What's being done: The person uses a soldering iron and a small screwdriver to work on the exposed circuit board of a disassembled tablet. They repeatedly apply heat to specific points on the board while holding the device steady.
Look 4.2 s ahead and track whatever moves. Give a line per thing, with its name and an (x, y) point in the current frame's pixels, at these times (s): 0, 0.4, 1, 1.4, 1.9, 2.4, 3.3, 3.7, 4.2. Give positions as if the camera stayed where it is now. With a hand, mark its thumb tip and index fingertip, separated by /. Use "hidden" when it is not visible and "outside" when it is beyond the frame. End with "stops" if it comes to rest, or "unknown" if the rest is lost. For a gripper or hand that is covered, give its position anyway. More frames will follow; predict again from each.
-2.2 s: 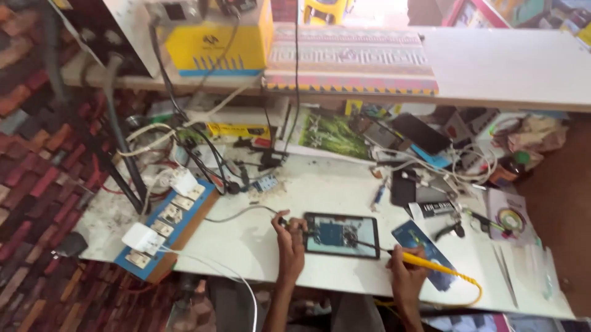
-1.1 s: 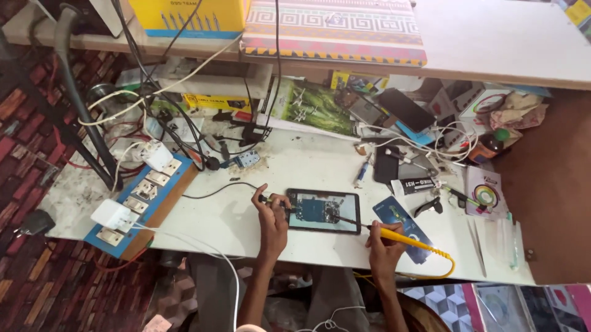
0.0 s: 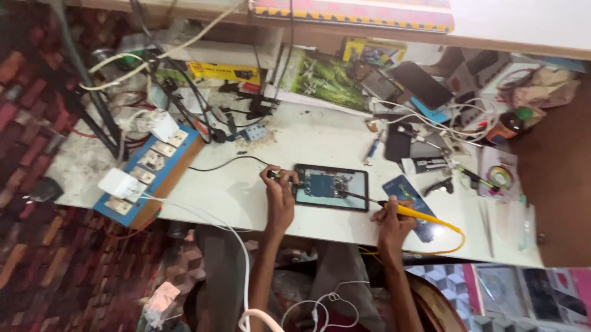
yellow soldering iron: (408, 212) (404, 210) (402, 211) (400, 209) (399, 209) (401, 212) (398, 211) (409, 212) (396, 209)
small black and green screwdriver: (278, 176) (273, 175) (274, 176) (273, 176) (272, 174) (272, 174) (275, 174) (273, 174) (266, 175)

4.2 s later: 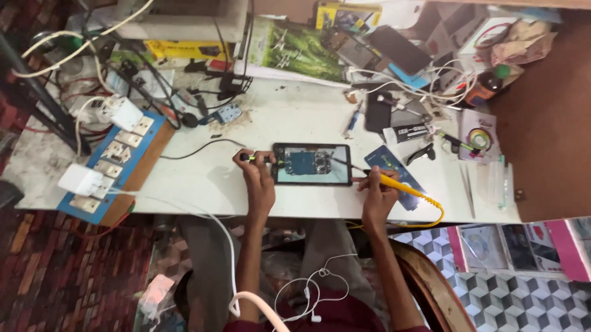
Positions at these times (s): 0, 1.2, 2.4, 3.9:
yellow soldering iron: (391, 183) (399, 190) (403, 182) (392, 169)
right hand: (376, 168)/(375, 175) (386, 173)/(383, 181) (389, 164)/(386, 172) (377, 158)/(375, 158)

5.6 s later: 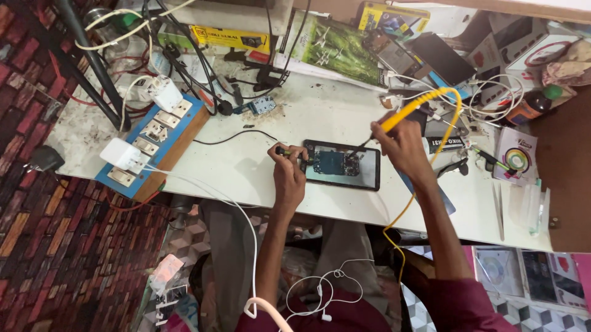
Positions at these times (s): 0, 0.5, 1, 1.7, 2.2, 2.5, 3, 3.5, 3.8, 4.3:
yellow soldering iron: (396, 119) (383, 113) (371, 102) (394, 114) (398, 120) (398, 118) (386, 122) (421, 198) (408, 205) (400, 206)
small black and green screwdriver: (287, 152) (285, 155) (287, 154) (286, 159) (287, 162) (287, 163) (290, 166) (289, 162) (286, 161) (285, 166)
left hand: (292, 155)/(289, 150) (290, 158)/(286, 151) (291, 160)/(287, 151) (290, 166)/(286, 154) (291, 167)/(287, 157) (291, 170)/(287, 159) (294, 171)/(290, 162) (294, 162)/(290, 158) stops
right hand: (373, 125)/(377, 133) (361, 120)/(372, 128) (354, 117)/(359, 122) (376, 119)/(375, 130) (380, 121)/(375, 132) (379, 120)/(374, 132) (370, 125)/(367, 139) (404, 187)/(395, 186) (394, 193)/(387, 189) (383, 191)/(381, 189)

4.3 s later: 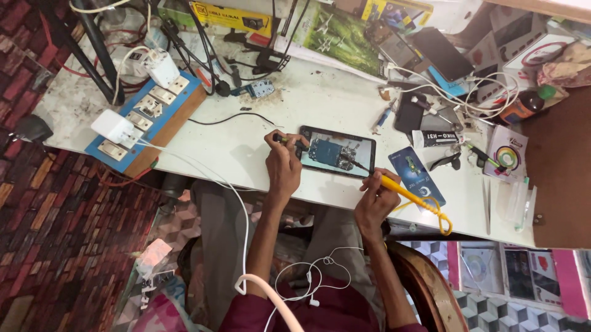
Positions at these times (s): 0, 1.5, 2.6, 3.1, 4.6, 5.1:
yellow soldering iron: (393, 186) (405, 180) (408, 174) (405, 174) (372, 127) (409, 134)
small black and green screwdriver: (284, 141) (300, 140) (297, 135) (293, 134) (288, 136) (282, 132)
left hand: (290, 138)/(285, 136) (306, 140)/(303, 136) (304, 132)/(299, 132) (301, 134)/(297, 133) (292, 140)/(289, 132) (289, 132)/(285, 127)
right hand: (378, 171)/(376, 171) (383, 167)/(385, 166) (392, 160)/(390, 165) (389, 160)/(388, 165) (354, 127)/(364, 135) (391, 121)/(391, 132)

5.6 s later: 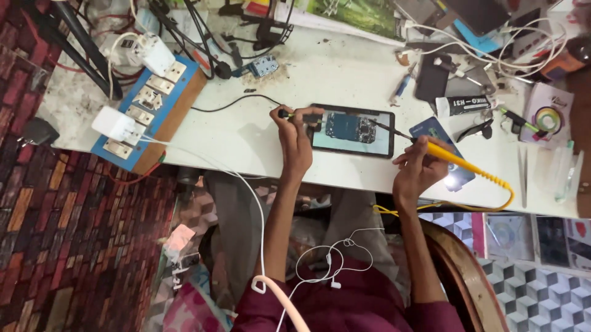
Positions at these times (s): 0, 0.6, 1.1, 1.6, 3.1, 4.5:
yellow soldering iron: (440, 153) (449, 152) (446, 145) (455, 143) (453, 144) (459, 135)
small black and green screwdriver: (290, 115) (300, 115) (302, 114) (304, 109) (298, 107) (310, 104)
left hand: (296, 112)/(295, 112) (305, 114)/(303, 111) (310, 113)/(308, 109) (312, 106)/(308, 107) (305, 105)/(302, 106) (317, 99)/(314, 101)
right hand: (422, 139)/(422, 139) (436, 135)/(429, 137) (430, 130)/(424, 134) (443, 129)/(434, 131) (440, 130)/(432, 133) (443, 120)/(434, 122)

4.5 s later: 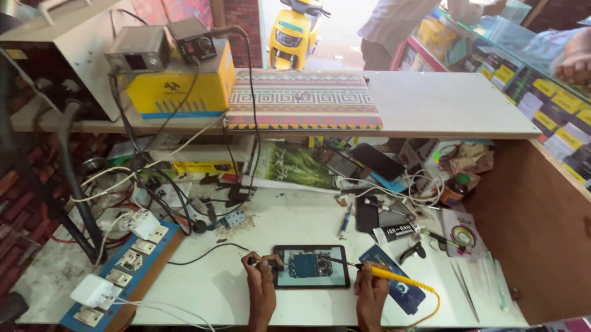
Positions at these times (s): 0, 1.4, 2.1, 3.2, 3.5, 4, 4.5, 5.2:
yellow soldering iron: (384, 274) (371, 290) (368, 286) (346, 253) (320, 239) (326, 231) (336, 252) (346, 250)
small black and green screwdriver: (259, 262) (251, 270) (248, 270) (249, 272) (248, 271) (246, 274) (255, 276) (257, 270)
left hand: (264, 257)/(263, 258) (256, 268)/(252, 265) (253, 268)/(251, 265) (252, 269)/(251, 266) (252, 270)/(251, 265) (252, 272)/(250, 268) (259, 273)/(257, 270) (264, 268)/(260, 267)
right hand: (368, 262)/(363, 264) (354, 280)/(353, 279) (353, 277)/(351, 276) (331, 247)/(338, 255) (308, 239)/(318, 249) (312, 235)/(319, 240) (322, 248)/(331, 257) (331, 243)/(339, 255)

